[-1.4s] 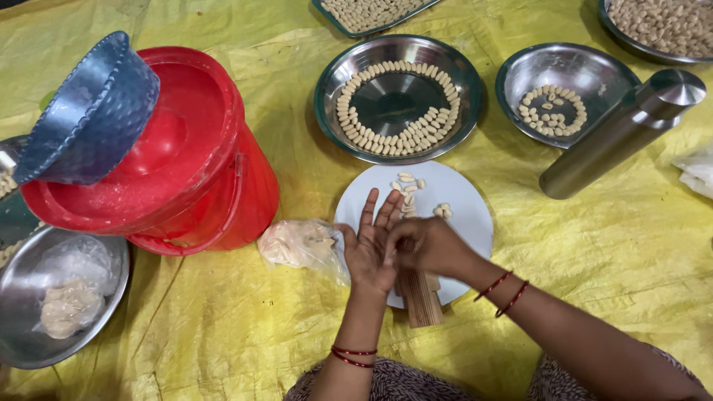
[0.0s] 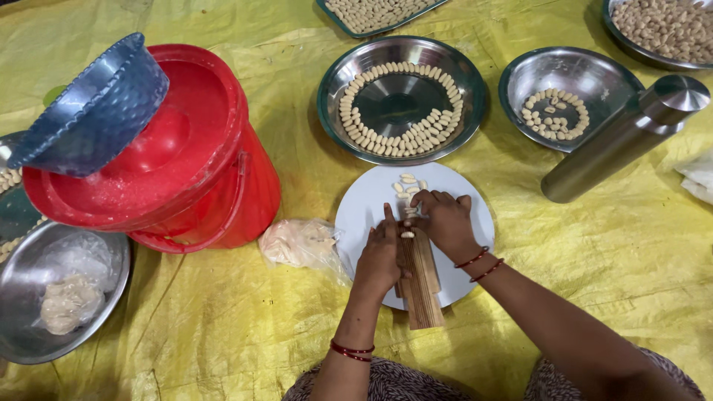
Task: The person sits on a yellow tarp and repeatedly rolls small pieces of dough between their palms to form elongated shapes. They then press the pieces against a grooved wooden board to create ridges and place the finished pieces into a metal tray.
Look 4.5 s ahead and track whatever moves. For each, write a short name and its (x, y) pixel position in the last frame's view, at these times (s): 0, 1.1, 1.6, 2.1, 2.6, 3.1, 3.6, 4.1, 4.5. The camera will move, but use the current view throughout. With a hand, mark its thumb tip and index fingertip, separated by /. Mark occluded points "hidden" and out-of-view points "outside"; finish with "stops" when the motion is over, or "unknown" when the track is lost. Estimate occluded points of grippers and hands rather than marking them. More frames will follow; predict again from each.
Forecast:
small dough piece: (408, 235) (413, 215) (402, 210) stops
small dough piece: hidden hidden hidden (454, 207) (402, 238) hidden hidden hidden hidden
left hand: (409, 275)/(385, 205) (412, 279)/(392, 208) (411, 269)/(388, 205) (396, 219)/(387, 202) (385, 219)/(407, 205) (382, 223)/(394, 200) (352, 229)/(392, 197) (367, 233)/(406, 223) (364, 220)/(403, 215)
right hand: (406, 225)/(414, 209) (430, 211)/(421, 208) (447, 209)/(439, 200) (455, 214)/(452, 200) (409, 248)/(399, 234) (458, 211)/(455, 206) (364, 297)/(336, 252) (370, 318)/(333, 263) (412, 237)/(362, 219)

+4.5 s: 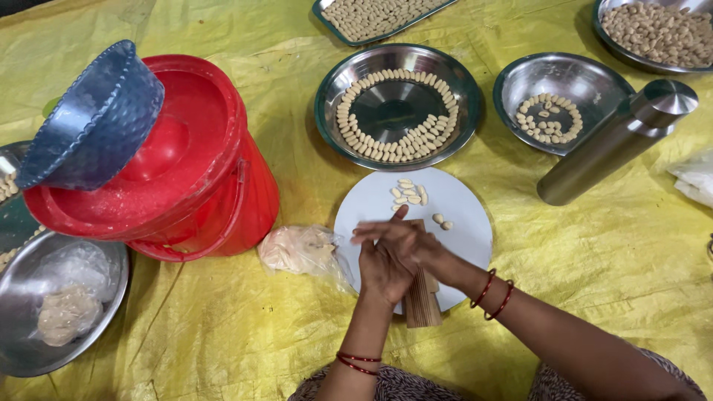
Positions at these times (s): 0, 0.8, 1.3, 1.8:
small dough piece: hidden (412, 234) (416, 241) (412, 248)
left hand: (363, 226)/(401, 220) (410, 237)/(405, 220) (399, 263)/(387, 232) (408, 280)/(393, 216)
right hand: (411, 241)/(361, 224) (410, 227)/(405, 213) (413, 248)/(418, 238) (411, 257)/(410, 222)

